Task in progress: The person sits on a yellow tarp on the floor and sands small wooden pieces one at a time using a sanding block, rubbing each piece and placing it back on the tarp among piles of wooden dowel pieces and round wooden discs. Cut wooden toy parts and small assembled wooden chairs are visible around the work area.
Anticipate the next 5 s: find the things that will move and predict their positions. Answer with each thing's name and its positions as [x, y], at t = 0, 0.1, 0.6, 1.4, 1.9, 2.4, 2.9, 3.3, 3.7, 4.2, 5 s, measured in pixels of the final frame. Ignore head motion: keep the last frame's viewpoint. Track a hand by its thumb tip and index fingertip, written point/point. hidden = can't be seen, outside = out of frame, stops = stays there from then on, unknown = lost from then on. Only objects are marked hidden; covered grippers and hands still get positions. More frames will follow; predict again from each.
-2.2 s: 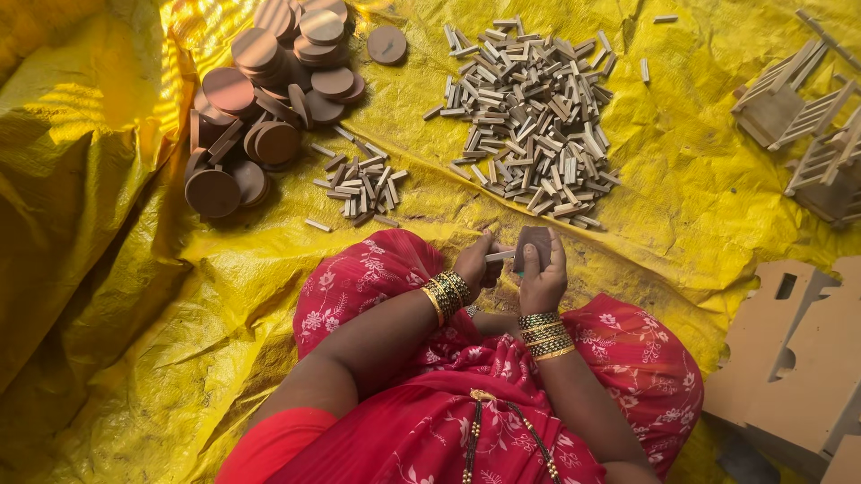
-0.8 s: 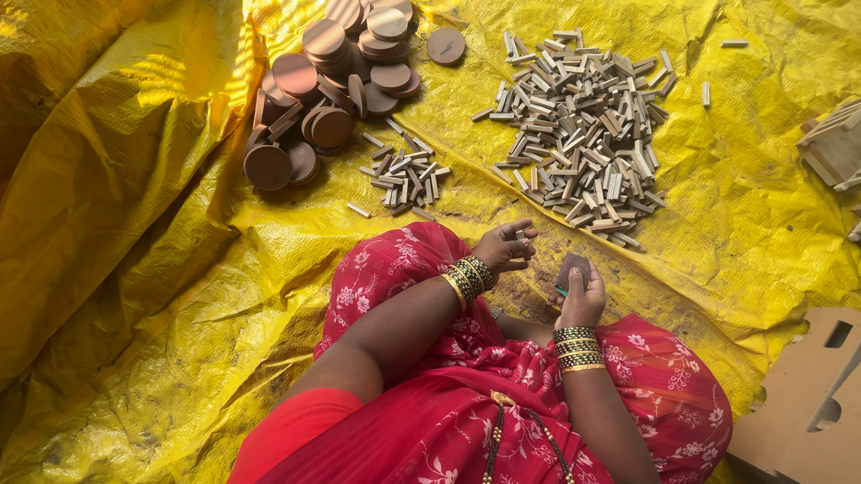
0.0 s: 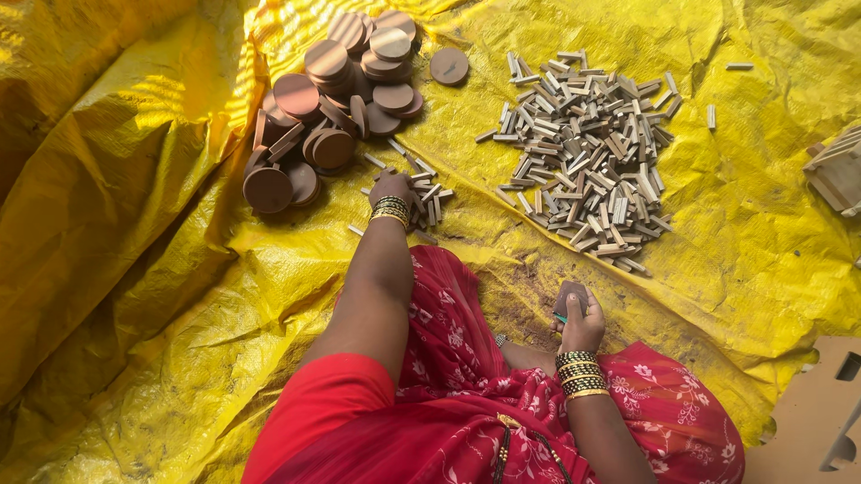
brown sanding block: [570, 298] [573, 285] [582, 256] [596, 291] [588, 292] [573, 291] [561, 305] [550, 315] [547, 298] [555, 309] [555, 308]
small wooden dowel piece: hidden hidden [513, 170] [563, 295] [563, 291] hidden hidden hidden hidden [533, 290] [531, 300]
left hand: [411, 190]/[412, 183] [417, 172]/[418, 169] [522, 178]/[527, 166] [575, 300]/[572, 294] [569, 297]/[568, 291] [557, 306]/[560, 300] [548, 317]/[547, 312] [543, 311]/[547, 304] [536, 299]/[542, 287] [537, 303]/[539, 297] [537, 306]/[542, 293]
right hand: [572, 298]/[581, 288] [575, 281]/[584, 272] [588, 254]/[593, 239] [599, 289]/[610, 269] [589, 285]/[599, 270] [577, 286]/[580, 275] [564, 302]/[568, 292] [559, 304]/[568, 294] [553, 292]/[553, 282] [565, 306]/[553, 307] [560, 305]/[570, 289]

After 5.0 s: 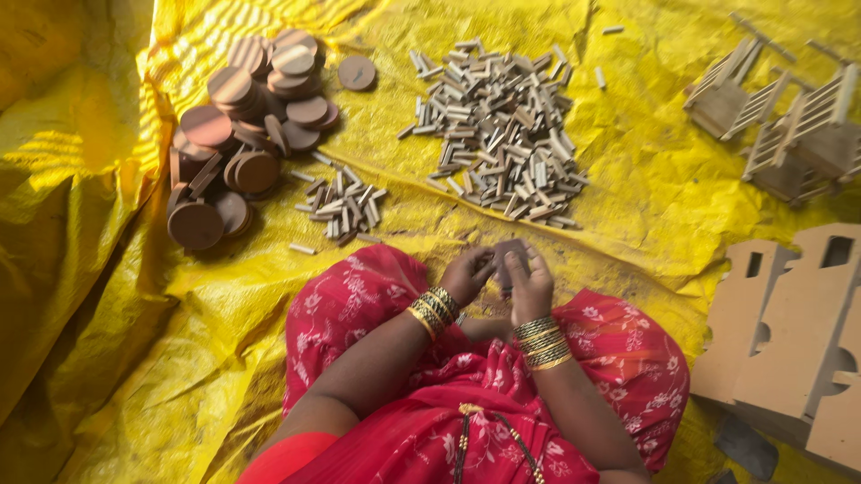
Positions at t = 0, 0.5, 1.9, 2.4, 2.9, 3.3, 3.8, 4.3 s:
small wooden dowel piece: [490, 262] [499, 269] [504, 273] [494, 268] [511, 285] [509, 277] hidden hidden
left hand: [496, 266]/[497, 254] [499, 275]/[501, 266] [498, 281]/[500, 271] [496, 279]/[498, 270] [502, 288]/[507, 279] [500, 282]/[503, 272] [424, 206]/[422, 198] [452, 219]/[436, 206]
right hand: [512, 256]/[519, 242] [514, 254]/[521, 241] [518, 260]/[516, 252] [514, 264]/[511, 256] [518, 263]/[512, 261] [518, 261]/[512, 255] stops

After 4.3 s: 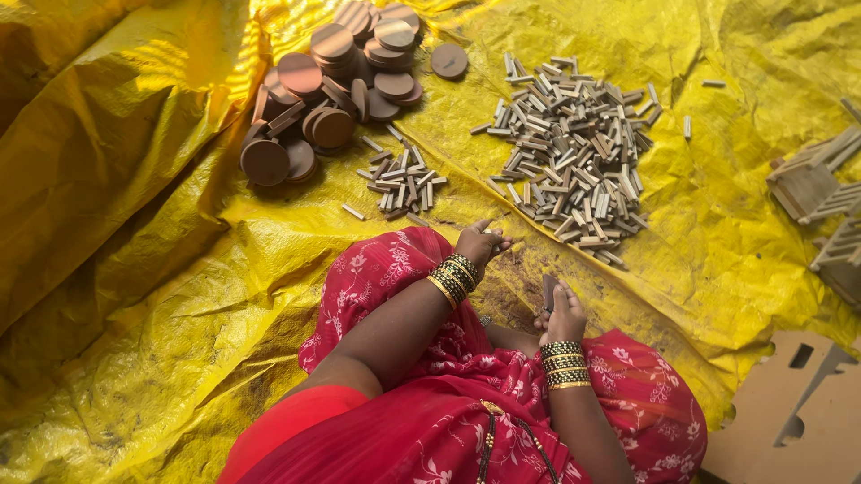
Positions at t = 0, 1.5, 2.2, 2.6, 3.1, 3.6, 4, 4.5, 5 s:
brown sanding block: [550, 292] [538, 283] [537, 278] [525, 283] [545, 279] [524, 282] [567, 280] [546, 277] [552, 275]
small wooden dowel piece: [492, 234] [529, 263] [517, 273] [519, 274] [521, 276] [529, 278] [537, 279] [521, 282] [527, 278]
left hand: [504, 231]/[489, 213] [531, 254]/[544, 258] [512, 243]/[533, 271] [516, 248]/[530, 277] [510, 242]/[533, 273] [508, 248]/[527, 275] [541, 290]/[548, 277] [534, 290]/[540, 283] [536, 290]/[543, 283]
right hand: [559, 287]/[557, 281] [545, 278]/[549, 268] [536, 275]/[543, 263] [535, 274]/[543, 261] [540, 276]/[551, 268] [531, 278]/[546, 265] [575, 276]/[579, 267] [550, 272]/[563, 260] [555, 268]/[570, 260]

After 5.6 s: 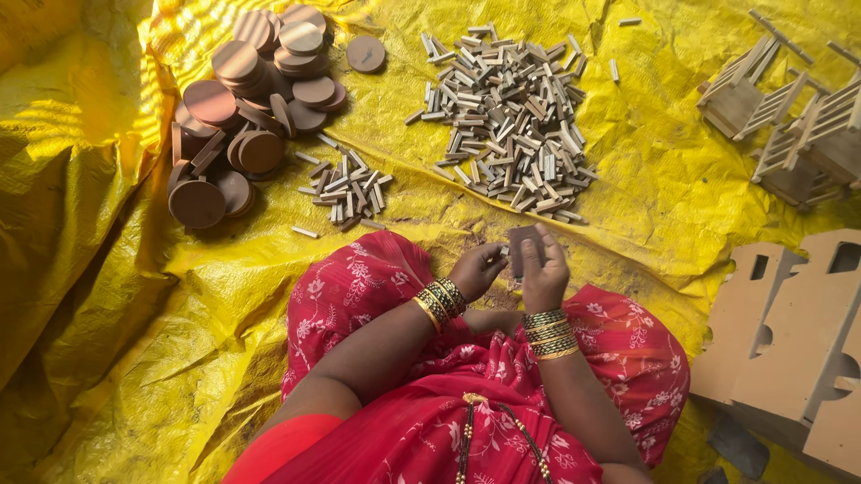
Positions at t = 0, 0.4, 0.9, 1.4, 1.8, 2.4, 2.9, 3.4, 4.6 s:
brown sanding block: [525, 247] [521, 240] [509, 252] [520, 247] [507, 255] [519, 247] [513, 250] [520, 246] [515, 252]
small wooden dowel piece: [502, 253] [510, 262] [511, 265] [511, 267] [510, 265] [508, 262] [507, 260] [505, 258] [484, 265]
right hand: [528, 243]/[538, 226] [523, 234]/[532, 222] [519, 240]/[525, 231] [523, 245]/[524, 239] [513, 246]/[523, 236] [522, 245]/[522, 239] [523, 242]/[531, 233] [528, 239]/[536, 229] [516, 251]/[527, 236]

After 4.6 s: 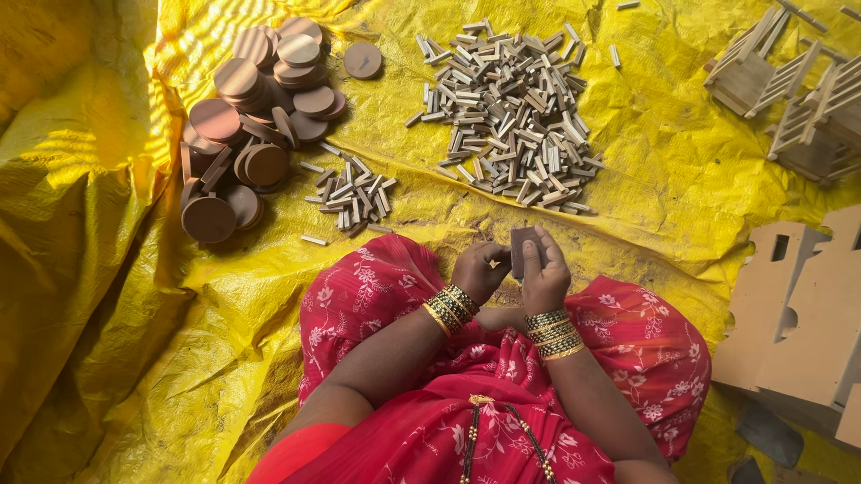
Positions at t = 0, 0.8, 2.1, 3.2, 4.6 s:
brown sanding block: [526, 249] [527, 254] [543, 242] [546, 246] [517, 253]
small wooden dowel piece: [495, 263] [500, 265] [519, 266] [503, 237] hidden
left hand: [512, 259]/[509, 252] [513, 264]/[510, 255] [514, 270]/[525, 263] [505, 257]/[513, 224] [508, 260]/[506, 257]
right hand: [527, 248]/[537, 231] [527, 254]/[542, 231] [548, 232]/[552, 219] [552, 239]/[554, 228] [524, 242]/[532, 231]

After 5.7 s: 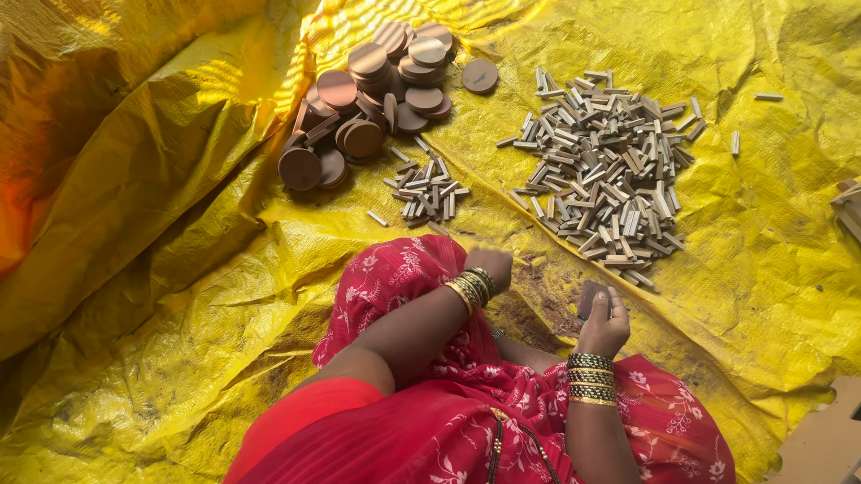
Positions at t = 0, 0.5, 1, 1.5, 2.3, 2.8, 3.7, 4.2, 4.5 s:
brown sanding block: [592, 298] [613, 310] [624, 318] [627, 294] [621, 276] [622, 286] [610, 289] [604, 288] [609, 295]
handful of wooden dowel pieces: hidden hidden hidden hidden [615, 191] [572, 247] [560, 269] stops
left hand: [503, 272]/[509, 255] [515, 344]/[510, 338] [517, 305]/[512, 300] [622, 254]/[632, 221] [625, 223]/[635, 202] [567, 249]/[577, 232] [566, 236]/[575, 234] [583, 244]/[582, 239] [553, 235]/[555, 229]
right hand: [602, 294]/[607, 285] [632, 307]/[616, 304] [634, 312]/[631, 315] [630, 288]/[630, 290] [624, 271]/[626, 272] [629, 277]/[632, 280] [615, 278]/[620, 281] [612, 278]/[615, 280] [620, 282]/[629, 287]

